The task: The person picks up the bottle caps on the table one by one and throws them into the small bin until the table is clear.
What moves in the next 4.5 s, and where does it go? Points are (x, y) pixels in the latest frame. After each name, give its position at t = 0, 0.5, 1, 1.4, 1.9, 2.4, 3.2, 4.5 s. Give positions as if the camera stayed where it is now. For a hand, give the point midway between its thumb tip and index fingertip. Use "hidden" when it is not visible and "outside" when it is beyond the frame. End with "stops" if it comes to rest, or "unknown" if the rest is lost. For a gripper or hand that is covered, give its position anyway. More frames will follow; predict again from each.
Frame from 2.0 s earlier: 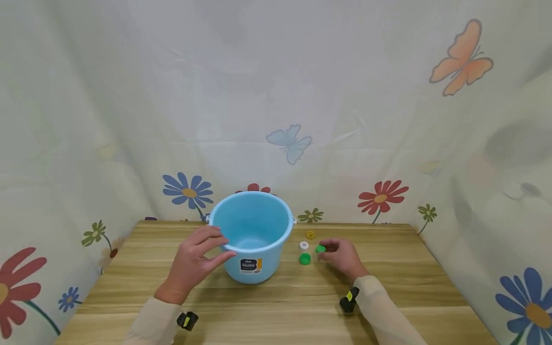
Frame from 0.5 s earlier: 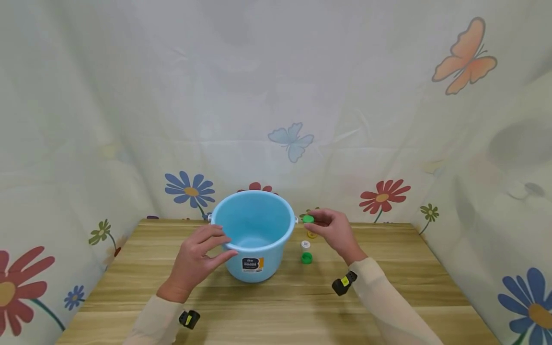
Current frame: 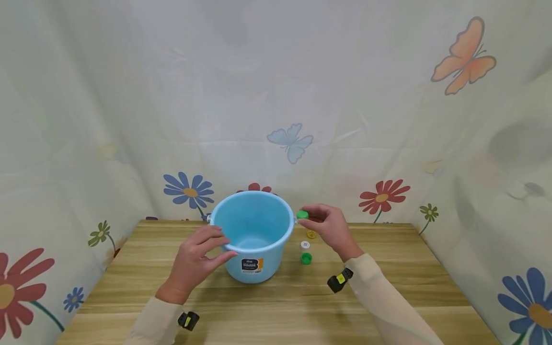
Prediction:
small light green bottle cap: (303, 215) (295, 212) (289, 209) (286, 209) (282, 207) (281, 208) (279, 208) (269, 243)
right hand: (294, 214) (288, 211) (281, 210) (278, 209) (274, 207) (274, 208) (272, 207) (278, 206)

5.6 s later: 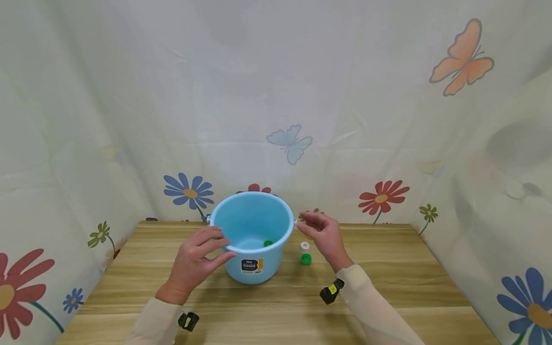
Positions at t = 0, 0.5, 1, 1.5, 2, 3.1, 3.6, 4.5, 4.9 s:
right hand: (293, 218) (297, 227) (297, 237) (298, 244) (299, 250) (298, 256) stops

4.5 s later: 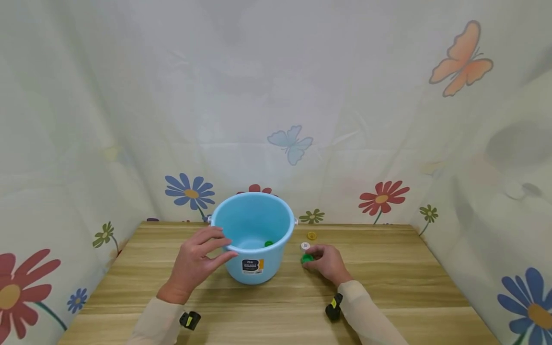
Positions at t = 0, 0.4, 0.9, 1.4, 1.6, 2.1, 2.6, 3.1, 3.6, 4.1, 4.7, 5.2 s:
larger green bottle cap: (307, 259) (307, 258) (309, 255) (311, 249) (310, 246) (308, 233) (306, 221) (303, 215) (296, 212) (287, 210) (282, 209) (279, 209)
right hand: (298, 256) (299, 255) (300, 253) (302, 247) (302, 244) (299, 231) (299, 219) (294, 213) (287, 211) (279, 209) (273, 209) (271, 209)

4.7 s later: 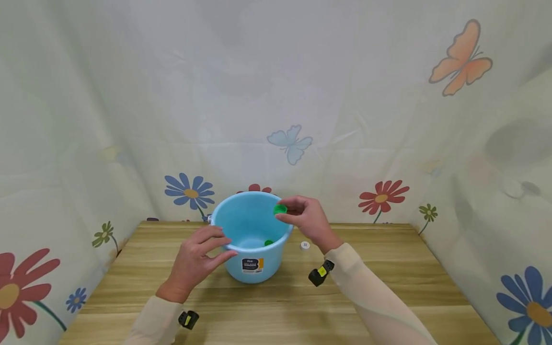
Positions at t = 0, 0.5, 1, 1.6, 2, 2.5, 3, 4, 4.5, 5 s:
larger green bottle cap: (280, 210) (277, 210) (277, 211) (249, 241) stops
right hand: (272, 209) (270, 210) (269, 210) (273, 205) (278, 205) (286, 207) (291, 211) (296, 226) (297, 232) (298, 237)

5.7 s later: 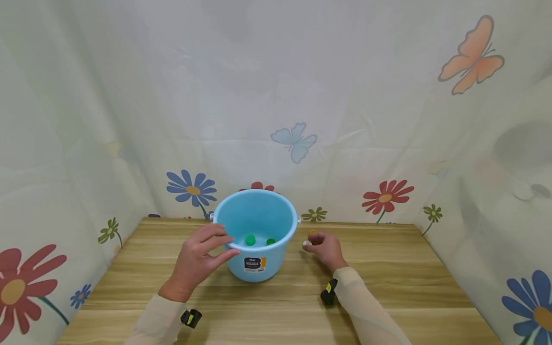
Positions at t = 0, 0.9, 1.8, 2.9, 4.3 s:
white bottle cap: (307, 243) (307, 244) (307, 244) (313, 244) (316, 229)
right hand: (300, 240) (300, 243) (299, 243) (304, 243) (307, 227)

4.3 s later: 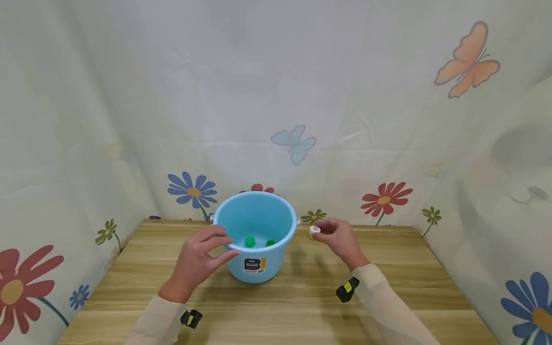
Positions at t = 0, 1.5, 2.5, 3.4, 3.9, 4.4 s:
white bottle cap: (315, 230) (291, 212) (280, 211) (274, 223) hidden hidden
right hand: (306, 228) (283, 211) (272, 210) (269, 208) (272, 207) (284, 203)

